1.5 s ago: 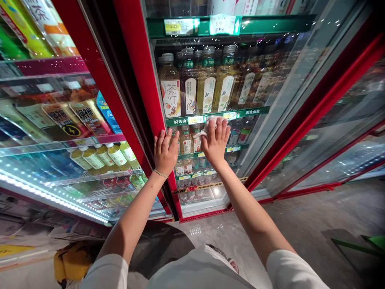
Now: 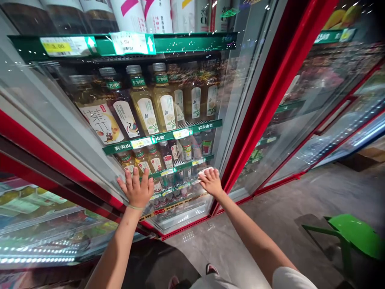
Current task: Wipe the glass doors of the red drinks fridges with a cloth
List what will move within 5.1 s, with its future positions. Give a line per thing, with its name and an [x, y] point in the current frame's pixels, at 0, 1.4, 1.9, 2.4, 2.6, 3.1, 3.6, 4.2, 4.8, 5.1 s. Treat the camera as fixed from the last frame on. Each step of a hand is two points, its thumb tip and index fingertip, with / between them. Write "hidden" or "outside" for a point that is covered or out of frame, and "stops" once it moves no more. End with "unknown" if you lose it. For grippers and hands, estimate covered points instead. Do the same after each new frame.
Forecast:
white cleaning cloth: [206, 173] [211, 142] [216, 178] [216, 174] [214, 182] [217, 183] [212, 186] [192, 188] [198, 188] [199, 186]
left hand: [151, 179]/[147, 169] [150, 179]/[147, 170] [146, 182]/[140, 172] [147, 180]/[146, 171] [151, 185]/[149, 177] [170, 207]/[170, 206] stops
right hand: [200, 180]/[196, 174] [201, 151]/[201, 137] [212, 181]/[218, 175] [210, 179]/[220, 172] [210, 186]/[220, 181] [211, 186]/[218, 183] [206, 185]/[213, 185] [188, 190]/[191, 192] [194, 193]/[193, 192] [193, 188]/[198, 187]

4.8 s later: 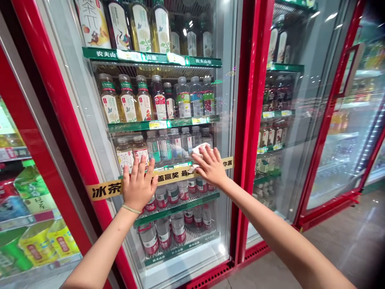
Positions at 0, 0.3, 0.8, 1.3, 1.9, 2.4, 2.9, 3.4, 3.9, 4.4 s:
white cleaning cloth: [201, 151] [201, 130] [182, 131] [145, 146] [127, 161] [95, 146] [119, 201] [112, 196] [184, 173] [157, 199]
left hand: [157, 176]/[154, 160] [157, 175]/[154, 160] [155, 176]/[152, 160] [123, 188]/[111, 172] [127, 208]/[120, 193] [103, 218]/[103, 203] [99, 241]/[101, 225] [96, 239]/[98, 222] [121, 214]/[124, 198] [142, 184]/[146, 171]
right hand: [196, 166]/[193, 152] [193, 145]/[200, 127] [176, 147]/[177, 128] [145, 165]/[136, 148] [133, 182]/[115, 172] [105, 167]/[77, 154] [124, 218]/[108, 211] [114, 214]/[98, 204] [178, 190]/[173, 177] [162, 217]/[150, 209]

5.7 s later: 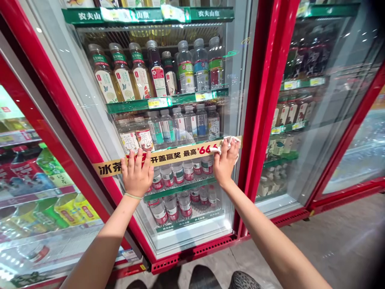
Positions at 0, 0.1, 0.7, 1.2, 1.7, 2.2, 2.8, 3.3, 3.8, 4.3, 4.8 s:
white cleaning cloth: [229, 145] [217, 148] [210, 156] [200, 155] [218, 130] [233, 154] [228, 176] [146, 183] [146, 211] [159, 209] [172, 187]
left hand: [152, 167]/[150, 153] [152, 167]/[150, 153] [151, 167]/[150, 154] [151, 167]/[150, 154] [151, 167]/[149, 155] [152, 168]/[149, 154] [162, 186]/[156, 175] [124, 208]/[122, 195] [126, 229]/[124, 215] [130, 225]/[129, 211] [151, 212]/[151, 199]
right hand: [218, 154]/[227, 140] [206, 158]/[213, 144] [205, 169]/[199, 159] [196, 168]/[190, 160] [210, 144]/[208, 131] [226, 164]/[229, 152] [218, 183]/[226, 173] [143, 198]/[135, 188] [146, 224]/[134, 220] [162, 217]/[151, 214] [167, 201]/[161, 192]

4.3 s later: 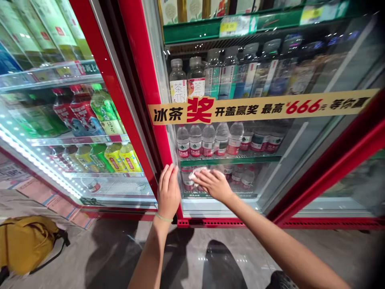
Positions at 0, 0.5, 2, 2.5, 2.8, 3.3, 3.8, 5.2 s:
white cleaning cloth: [200, 174] [221, 153] [282, 180] [266, 186] [214, 188] [188, 179] [190, 203] [231, 171]
left hand: [175, 181]/[178, 167] [195, 175]/[198, 161] [213, 190]/[214, 178] [198, 194]/[201, 182] [193, 195]/[195, 183] [173, 196]/[174, 188] [174, 200]/[178, 190] [201, 197]/[205, 189]
right hand: [201, 183]/[192, 177] [212, 168]/[208, 156] [267, 186]/[280, 176] [266, 184]/[278, 180] [215, 194]/[211, 189] [190, 187]/[184, 180] [190, 206]/[184, 202] [230, 175]/[226, 168]

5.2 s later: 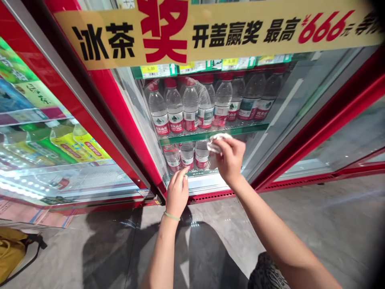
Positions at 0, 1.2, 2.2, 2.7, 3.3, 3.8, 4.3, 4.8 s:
white cleaning cloth: [218, 144] [253, 151] [228, 174] [209, 181] [190, 179] [175, 190] [174, 175] [174, 180]
left hand: [185, 177]/[189, 168] [201, 171]/[202, 163] [194, 173]/[196, 168] [190, 173]/[192, 170] [169, 174]/[172, 170] [156, 179]/[161, 173] [155, 176]/[159, 169] [150, 174]/[153, 166]
right hand: [216, 148]/[212, 141] [251, 157]/[253, 148] [230, 175]/[225, 171] [210, 180]/[206, 179] [189, 185]/[183, 181] [177, 193]/[169, 191] [178, 184]/[166, 179] [180, 188]/[167, 190]

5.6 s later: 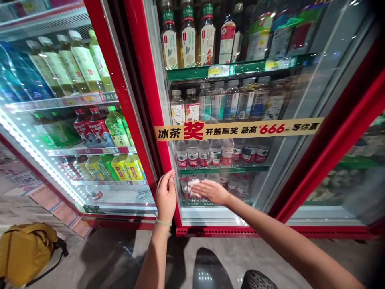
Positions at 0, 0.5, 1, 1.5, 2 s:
white cleaning cloth: [194, 187] [212, 180] [257, 119] [262, 180] [278, 168]
left hand: [172, 178]/[174, 172] [196, 169]/[198, 162] [222, 158]/[225, 151] [249, 170]/[252, 164] [252, 179]/[257, 173]
right hand: [203, 192]/[190, 193] [218, 189]/[207, 187] [249, 138]/[251, 121] [261, 188]/[253, 181] [264, 179]/[272, 167]

